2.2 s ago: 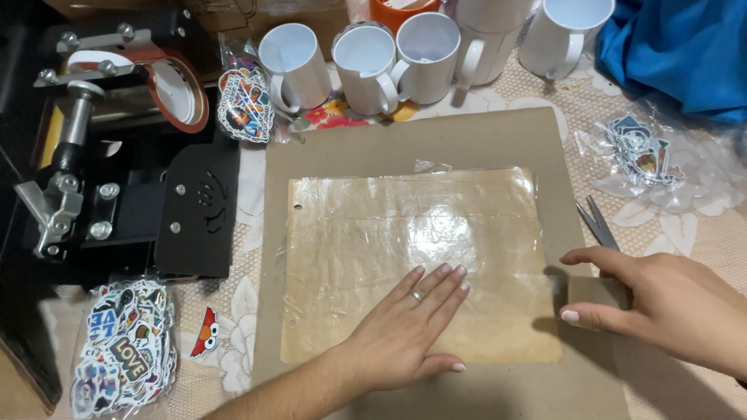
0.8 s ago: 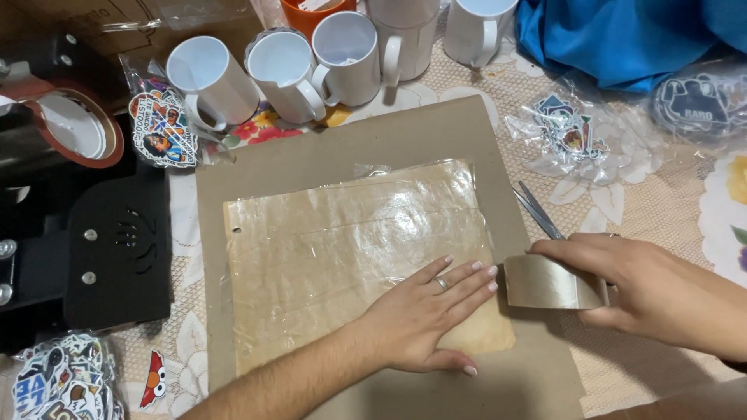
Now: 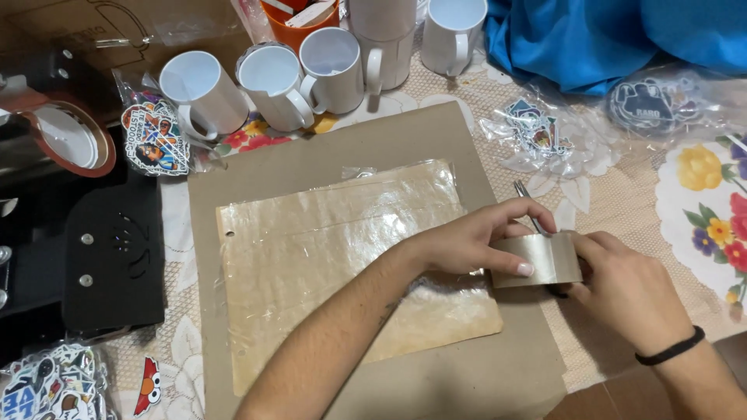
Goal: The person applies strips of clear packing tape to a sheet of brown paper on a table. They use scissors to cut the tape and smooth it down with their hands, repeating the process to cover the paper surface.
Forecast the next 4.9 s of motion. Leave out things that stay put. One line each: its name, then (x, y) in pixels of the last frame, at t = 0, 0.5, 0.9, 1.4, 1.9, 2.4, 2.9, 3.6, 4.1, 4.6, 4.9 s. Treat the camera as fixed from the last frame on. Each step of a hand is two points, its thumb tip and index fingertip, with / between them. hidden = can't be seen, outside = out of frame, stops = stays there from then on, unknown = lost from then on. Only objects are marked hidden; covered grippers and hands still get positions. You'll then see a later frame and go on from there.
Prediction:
roll of clear packing tape: (536, 259) (542, 255) (541, 248) (545, 252) (561, 227) (210, 227) (169, 352) (159, 363) stops
black-handled scissors: (537, 222) (557, 394) (534, 360) (519, 337) (520, 326) (528, 221) (530, 228) stops
sheet of brown paper: (350, 271) (350, 271) (350, 271) (350, 271) (350, 271) (350, 271) (351, 277) (368, 276) (365, 278) (368, 271) (362, 276)
left hand: (531, 272)/(551, 235) (517, 255)/(551, 247) (520, 247)/(549, 234) (528, 250)/(553, 235) (535, 238)/(554, 226) (253, 317)/(263, 277) outside/(212, 386) (331, 352)/(298, 313) (333, 354)/(294, 315) (356, 361)/(315, 311) (334, 373)/(266, 331)
right hand: (567, 285)/(569, 250) outside (529, 391)/(519, 378) (498, 350)/(506, 364) (498, 338)/(504, 351) (549, 247)/(536, 224) (422, 375)/(400, 333) (331, 353)/(311, 309) (391, 324)/(419, 265) (399, 345)/(407, 275) (453, 318)/(487, 248)

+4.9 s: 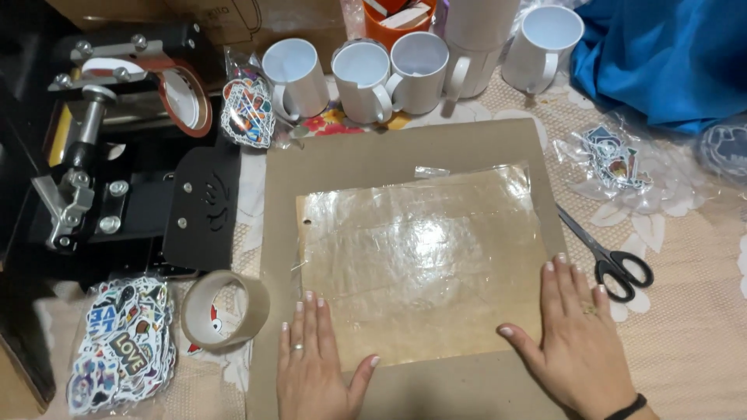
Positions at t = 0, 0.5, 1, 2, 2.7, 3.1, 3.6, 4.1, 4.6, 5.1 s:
roll of clear packing tape: (224, 310) (224, 310) (224, 310) (224, 310) (224, 306) (281, 322) (383, 321) (393, 325) (380, 295) (597, 198)
left hand: (375, 355)/(321, 302) (407, 342)/(373, 286) (467, 357)/(454, 280) (394, 341)/(358, 286) (236, 344)/(205, 316) (278, 384)/(284, 369) (316, 404)/(320, 382) (313, 322)/(356, 286) (368, 392)/(385, 358) (349, 175)/(315, 151)
right hand: (503, 327)/(549, 265) (463, 320)/(465, 281) (468, 324)/(463, 286) (440, 309)/(413, 275) (415, 366)/(401, 308) (389, 402)/(374, 300) (397, 372)/(396, 324) (423, 382)/(406, 360) (405, 344)/(405, 283) (617, 209)/(615, 181)

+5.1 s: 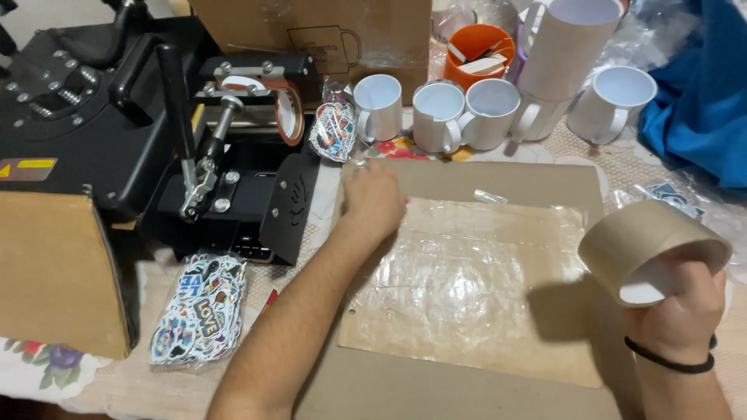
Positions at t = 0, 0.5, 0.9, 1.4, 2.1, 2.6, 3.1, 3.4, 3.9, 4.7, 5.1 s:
roll of clear packing tape: (654, 252) (690, 252) (666, 209) (658, 204) (646, 198) stops
sheet of brown paper: (473, 288) (469, 279) (463, 280) (459, 285) (449, 271) (435, 264) (453, 266) (440, 263) stops
left hand: (411, 198)/(383, 173) (391, 206)/(390, 206) (361, 229)/(357, 227) (351, 225)/(348, 220) (353, 213)/(351, 206) (362, 204)/(359, 196) (376, 224)/(362, 175) (437, 351)/(429, 282) (431, 341)/(412, 279) (408, 313)/(378, 276) (409, 308)/(343, 296)
right hand: (674, 262)/(674, 236) (727, 255)/(716, 227) (686, 211)/(731, 190) (546, 196)/(532, 155) (720, 124)/outside outside outside (572, 262)/(560, 241) (497, 336)/(505, 279) (460, 319)/(486, 269) (492, 324)/(546, 275)

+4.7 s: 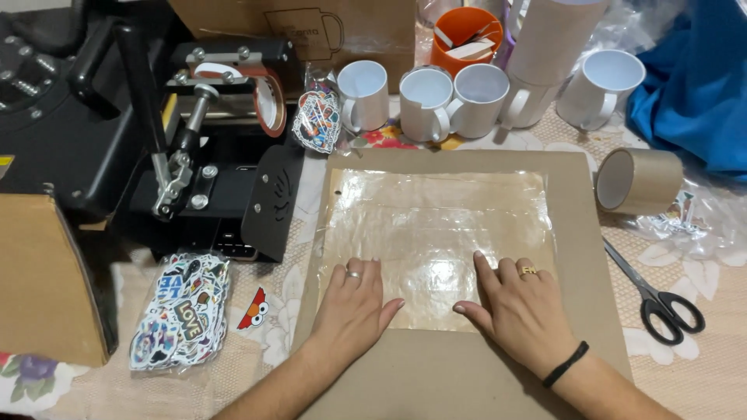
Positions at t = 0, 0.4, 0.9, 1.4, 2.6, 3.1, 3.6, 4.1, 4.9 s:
roll of clear packing tape: (638, 181) (638, 181) (638, 181) (638, 181) (495, 274) (493, 297) (477, 288) (468, 291) (485, 264)
left hand: (402, 301)/(371, 265) (403, 297)/(335, 286) (458, 261)/(439, 216) (436, 243)/(379, 202) (477, 292)/(474, 244) (472, 303)/(476, 258) (475, 285)/(483, 278) (457, 283)/(472, 244) (490, 325)/(462, 297)
right hand: (455, 306)/(480, 255) (487, 310)/(540, 260) (498, 245)/(484, 211) (527, 223)/(569, 193) (526, 326)/(522, 293) (493, 347)/(524, 306) (489, 337)/(531, 301) (484, 339)/(506, 290) (481, 319)/(531, 247)

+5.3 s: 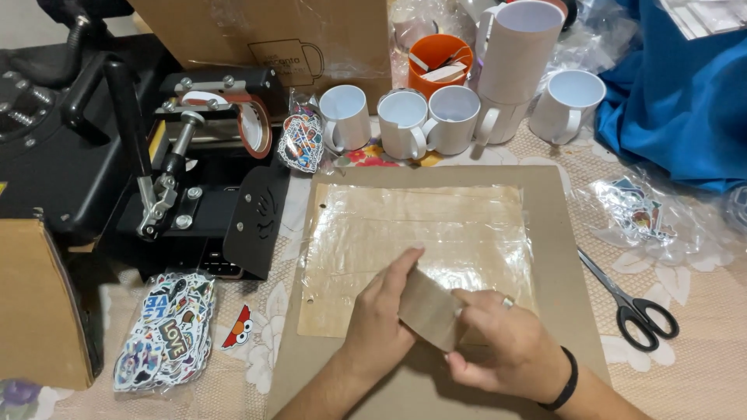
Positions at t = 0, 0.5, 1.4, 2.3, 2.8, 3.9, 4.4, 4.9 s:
roll of clear packing tape: (430, 308) (437, 322) (433, 320) (443, 334) stops
left hand: (425, 303)/(419, 251) (415, 305)/(426, 270) (417, 301)/(422, 272) (427, 302)/(435, 285) (418, 309)/(431, 280) stops
right hand: (447, 355)/(457, 318) (437, 366)/(458, 315) (437, 364)/(453, 317) (433, 373)/(453, 320) (430, 383)/(461, 328) (435, 377)/(466, 321) (436, 374)/(468, 323) (439, 367)/(468, 324)

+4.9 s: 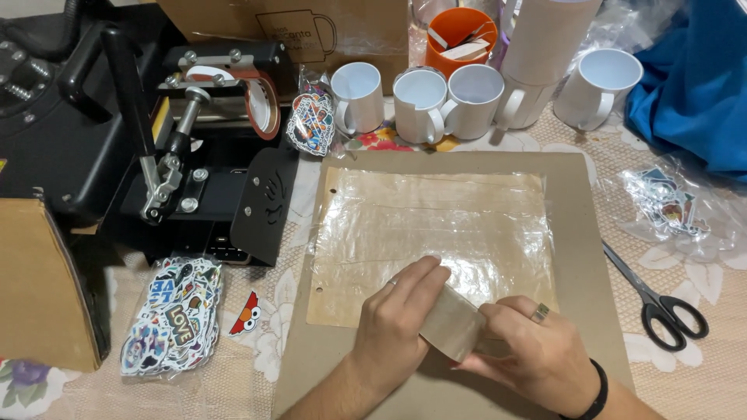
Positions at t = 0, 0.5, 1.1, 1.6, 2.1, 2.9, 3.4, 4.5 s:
roll of clear packing tape: (453, 323) (451, 326) (452, 326) (475, 291) (479, 290) (486, 284) (484, 287) (478, 297)
left hand: (432, 300)/(444, 269) (433, 302)/(445, 272) (430, 304)/(445, 272) (448, 307)/(450, 268) (447, 301)/(445, 288) (440, 291)/(445, 269) (429, 285)/(433, 287) (438, 286)/(443, 289)
right hand: (452, 362)/(484, 319) (448, 362)/(483, 325) (447, 363)/(482, 320) (461, 351)/(479, 306) (455, 343)/(473, 313) (453, 329)/(478, 305) (463, 329)/(474, 302) (453, 346)/(478, 313)

